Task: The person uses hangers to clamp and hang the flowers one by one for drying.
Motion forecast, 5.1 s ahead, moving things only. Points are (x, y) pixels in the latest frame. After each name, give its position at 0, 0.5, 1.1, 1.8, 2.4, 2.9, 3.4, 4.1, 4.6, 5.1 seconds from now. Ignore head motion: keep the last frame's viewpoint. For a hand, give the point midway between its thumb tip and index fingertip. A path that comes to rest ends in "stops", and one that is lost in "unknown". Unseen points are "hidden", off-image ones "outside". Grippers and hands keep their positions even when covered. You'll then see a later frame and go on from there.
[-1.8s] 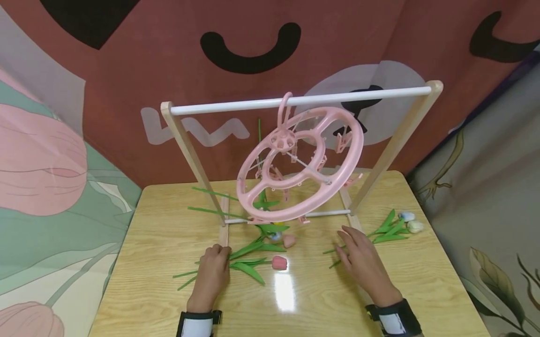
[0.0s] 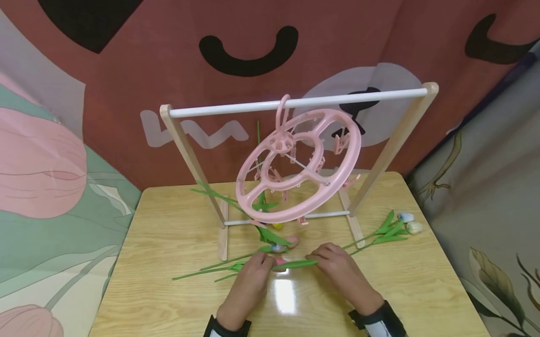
light pink tulip: (283, 266) (283, 251) (279, 248) (270, 237) (271, 236) (271, 234) (268, 231) (270, 232) (268, 234) (263, 231)
left hand: (276, 267) (285, 268) (295, 249) (286, 240) (282, 241) (283, 239) (289, 241) (288, 241) (282, 239) (274, 237)
right hand: (313, 263) (323, 256) (308, 257) (313, 220) (301, 217) (300, 227) (294, 232) (294, 230) (356, 193) (355, 168)

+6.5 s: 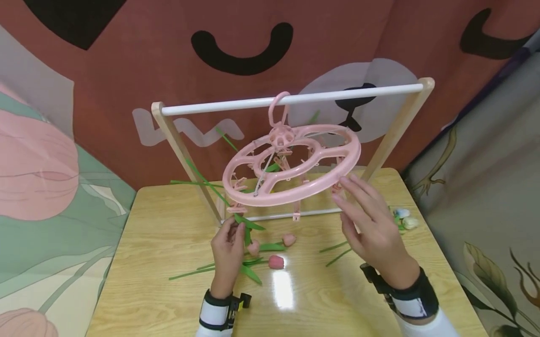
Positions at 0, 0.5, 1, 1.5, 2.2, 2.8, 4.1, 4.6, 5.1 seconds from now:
light pink tulip: (239, 220) (241, 219) (254, 218) stops
deep pink tulip: (241, 267) (241, 267) (241, 267) (233, 266) (238, 268) (263, 264) (286, 244) stops
left hand: (246, 220) (249, 221) (236, 245) (222, 266) (226, 269) (252, 267) (293, 258) (290, 249) (285, 247)
right hand: (340, 204) (346, 223) (346, 230) (341, 237) (330, 243) (298, 255) (305, 255) (298, 252) (322, 231)

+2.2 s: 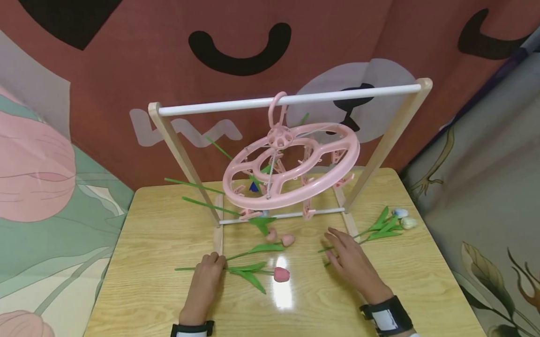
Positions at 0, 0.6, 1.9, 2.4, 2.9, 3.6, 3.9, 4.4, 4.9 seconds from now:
deep pink tulip: (236, 270) (260, 266) (280, 246) (277, 243) (275, 243) (276, 241) (274, 237) stops
left hand: (225, 269) (251, 268) (292, 259) (289, 249) (284, 248) (282, 247) (282, 244) (285, 242) (287, 241)
right hand: (329, 243) (296, 256) (303, 256) (296, 252) (321, 231) (306, 204) (305, 212) (299, 229) (296, 231)

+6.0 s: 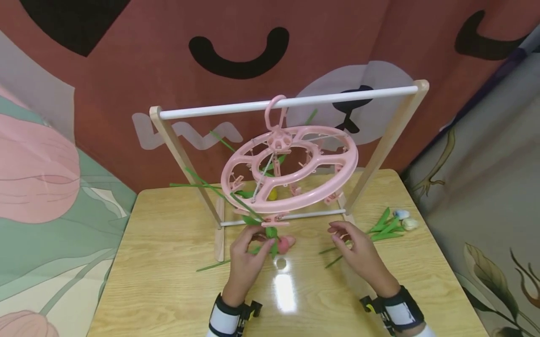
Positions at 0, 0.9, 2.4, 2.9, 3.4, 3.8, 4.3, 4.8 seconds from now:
deep pink tulip: (269, 230) (297, 219) stops
light pink tulip: (228, 261) (228, 261) (300, 265) (306, 259) (319, 251) (320, 250) (324, 255) (324, 242)
left hand: (275, 235) (234, 259) (258, 267) (294, 275) (308, 260) (305, 256) (307, 259) (310, 254)
right hand: (333, 231) (348, 236) (321, 266) (321, 264) (311, 263) (319, 257) (356, 193) (339, 171)

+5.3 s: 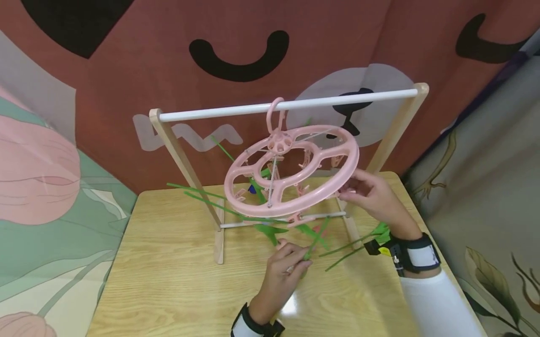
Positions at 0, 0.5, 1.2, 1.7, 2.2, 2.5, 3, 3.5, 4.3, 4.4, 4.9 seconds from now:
pink round clip hanger: (291, 169) (289, 174) (288, 180) (291, 178) (280, 173) (279, 172) (280, 172) (278, 171) (298, 169) (297, 169) (288, 173)
light pink tulip: (308, 254) (299, 251) (278, 242) (274, 240) (280, 242) (284, 242) (281, 241) (275, 239) (274, 230) (271, 231) (259, 225)
left hand: (314, 258) (306, 257) (288, 246) (284, 244) (288, 243) (292, 244) (293, 244) (289, 245) (284, 234) (281, 234) (264, 226)
right hand: (340, 185) (337, 213) (325, 244) (319, 245) (297, 241) (292, 242) (299, 237) (338, 184) (351, 197) (349, 198) (347, 208)

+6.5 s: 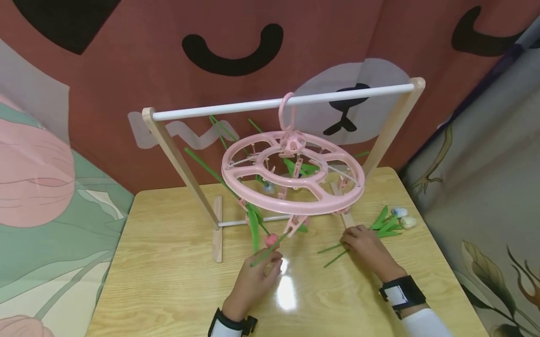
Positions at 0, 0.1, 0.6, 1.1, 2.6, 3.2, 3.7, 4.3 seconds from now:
light blue tulip: (372, 228) (372, 228) (369, 231) (358, 253) (319, 258) (301, 263) (301, 265) (307, 265)
left hand: (284, 261) (288, 266) (306, 272) (304, 265) (263, 264) (304, 267) (308, 265) (312, 272)
right hand: (347, 243) (348, 243) (338, 246) (318, 261) (344, 257) (320, 264) (322, 263) (352, 196)

